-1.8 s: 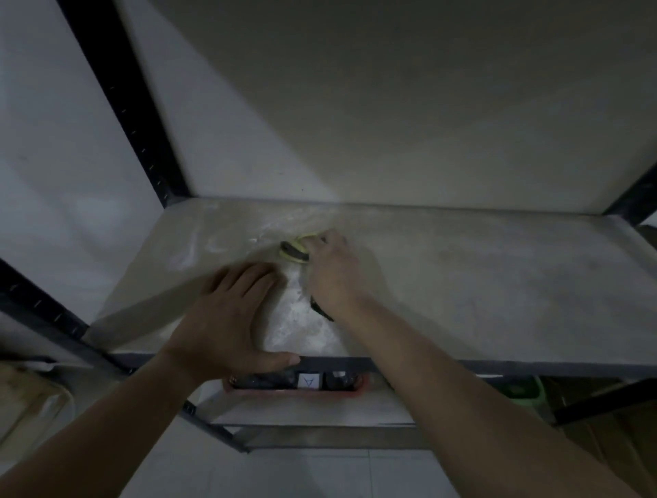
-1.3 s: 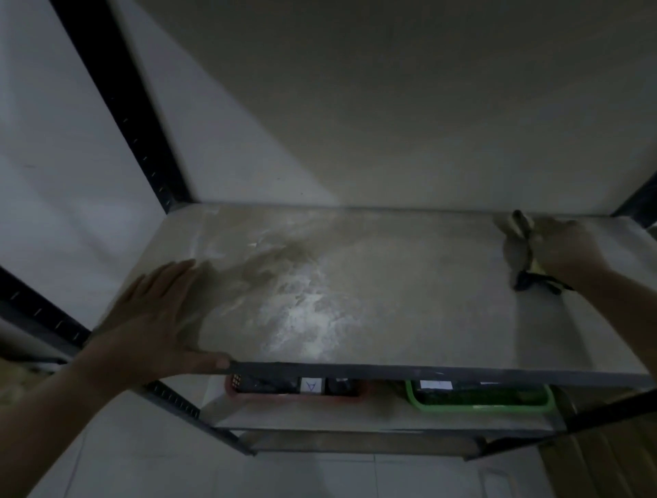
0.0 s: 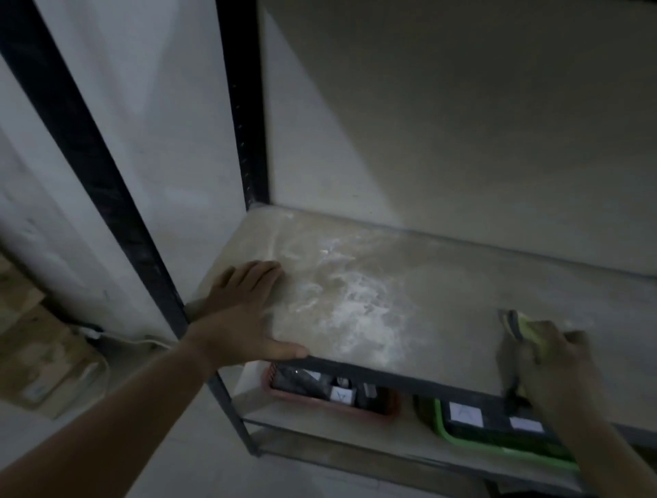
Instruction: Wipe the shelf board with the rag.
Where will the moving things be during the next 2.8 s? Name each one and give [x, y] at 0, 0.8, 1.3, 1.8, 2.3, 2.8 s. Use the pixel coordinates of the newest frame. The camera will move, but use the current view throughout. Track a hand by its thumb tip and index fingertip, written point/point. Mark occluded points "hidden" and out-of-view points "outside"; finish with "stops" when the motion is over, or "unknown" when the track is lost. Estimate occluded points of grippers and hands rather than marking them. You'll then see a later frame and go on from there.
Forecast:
yellow and gray rag: [526, 349] [553, 316] [406, 300] [506, 316] [423, 269] [341, 265]
right hand: [524, 348]/[533, 333] [541, 311]/[551, 299] [414, 280]/[407, 260] [503, 315]/[515, 305] [432, 264]/[429, 247] [343, 265]/[340, 255]

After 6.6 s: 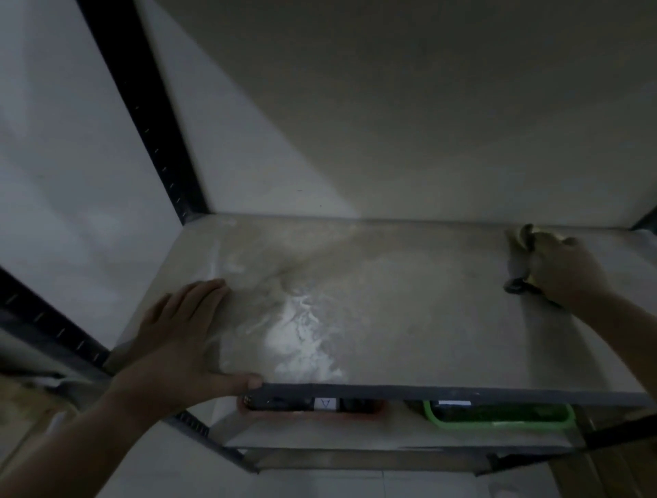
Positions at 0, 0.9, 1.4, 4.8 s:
yellow and gray rag: [530, 257] [388, 366] [259, 296] [551, 239]
right hand: [517, 256]/[524, 242] [418, 356]/[372, 351] [260, 300]/[239, 287] [512, 248]/[526, 225]

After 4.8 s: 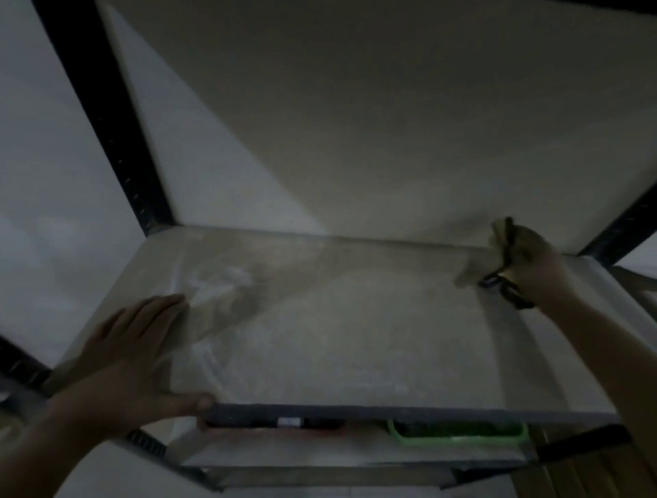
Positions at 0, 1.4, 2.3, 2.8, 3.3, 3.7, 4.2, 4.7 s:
yellow and gray rag: [507, 262] [396, 337] [323, 290] [341, 278] [358, 267] [220, 278] [293, 245] [254, 235]
left hand: [208, 407]/[181, 313] [205, 403]/[182, 307] [38, 292]/[7, 305] unknown
right hand: [472, 269]/[486, 247] [393, 333]/[399, 318] [330, 301]/[338, 282] unknown

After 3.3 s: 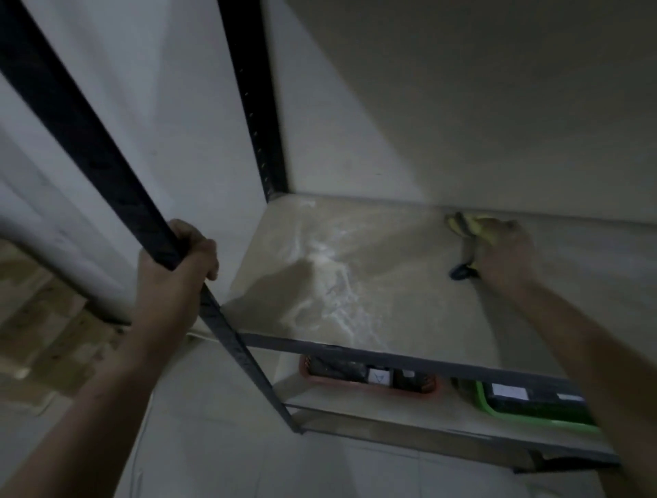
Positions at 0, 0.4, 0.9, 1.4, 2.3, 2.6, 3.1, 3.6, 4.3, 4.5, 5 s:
yellow and gray rag: [472, 236] [341, 240] [400, 212] [372, 201] [402, 235] [441, 276] [279, 266] [381, 239] [335, 210] [264, 210] [434, 221]
left hand: [213, 244]/[204, 262] [214, 246]/[212, 258] [210, 246]/[212, 257] [216, 250]/[217, 259] [217, 249]/[210, 263] [219, 250]/[214, 264] [216, 248]/[205, 263] [217, 246]/[206, 265] [215, 247]/[201, 263] [217, 245]/[204, 263] [219, 252]/[211, 261]
right hand: [484, 246]/[485, 233] [352, 236]/[347, 218] [406, 217]/[410, 207] [374, 205]/[365, 184] [403, 229]/[401, 206] [446, 291]/[455, 261] [282, 270]/[288, 254] [376, 246]/[384, 226] [345, 213]/[350, 199] [268, 223]/[265, 203] [434, 208]/[436, 204]

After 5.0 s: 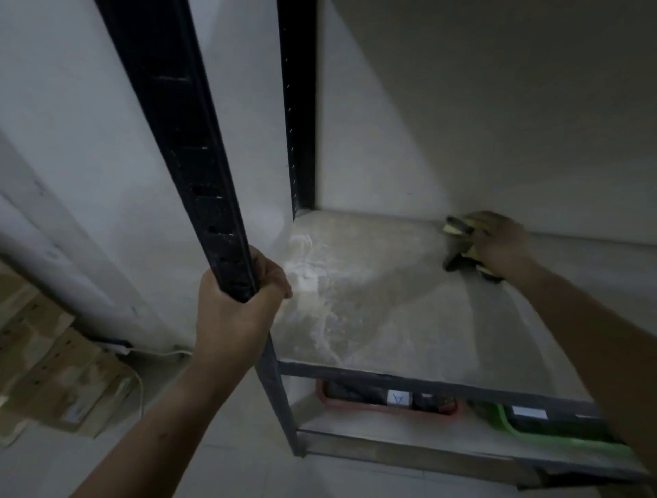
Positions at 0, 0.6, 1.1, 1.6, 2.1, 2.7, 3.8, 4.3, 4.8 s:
yellow and gray rag: [469, 242] [404, 235] [458, 279] [454, 275] [319, 296] [403, 259] [424, 238] [455, 240] [487, 243]
left hand: [278, 279]/[274, 289] [276, 281]/[275, 286] [277, 278]/[282, 287] [277, 280]/[284, 288] [275, 283]/[282, 291] [278, 280]/[281, 291] [278, 279]/[282, 286] [277, 277]/[263, 284] [280, 279]/[288, 284]
right hand: [472, 229]/[468, 225] [403, 221]/[409, 211] [457, 295]/[459, 267] [460, 284]/[446, 251] [320, 329]/[319, 292] [393, 276]/[406, 248] [420, 250]/[428, 229] [263, 256]/[257, 259] [483, 253]/[489, 226]

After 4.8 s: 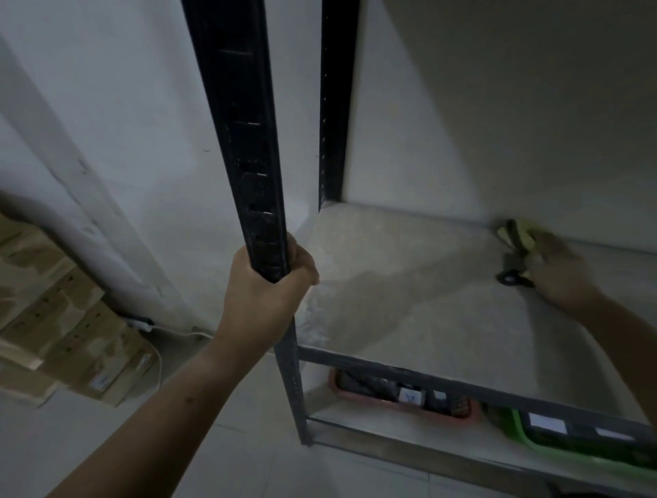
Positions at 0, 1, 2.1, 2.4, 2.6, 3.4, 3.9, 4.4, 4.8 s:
yellow and gray rag: [518, 246] [373, 220] [358, 340] [509, 276] [479, 255] [360, 203] [511, 248] [295, 268] [592, 280]
left hand: [312, 264]/[319, 269] [304, 254]/[284, 276] [305, 256]/[282, 273] [307, 256]/[291, 272] [306, 257]/[287, 278] [304, 254]/[292, 270] [295, 257]/[295, 271] [305, 264]/[305, 268] [309, 260]/[304, 260]
right hand: [513, 256]/[522, 229] [394, 223]/[382, 214] [392, 351]/[356, 328] [526, 286]/[529, 262] [479, 273]/[486, 241] [364, 211]/[359, 199] [520, 248]/[521, 239] [338, 252]/[336, 239] [589, 263]/[597, 245]

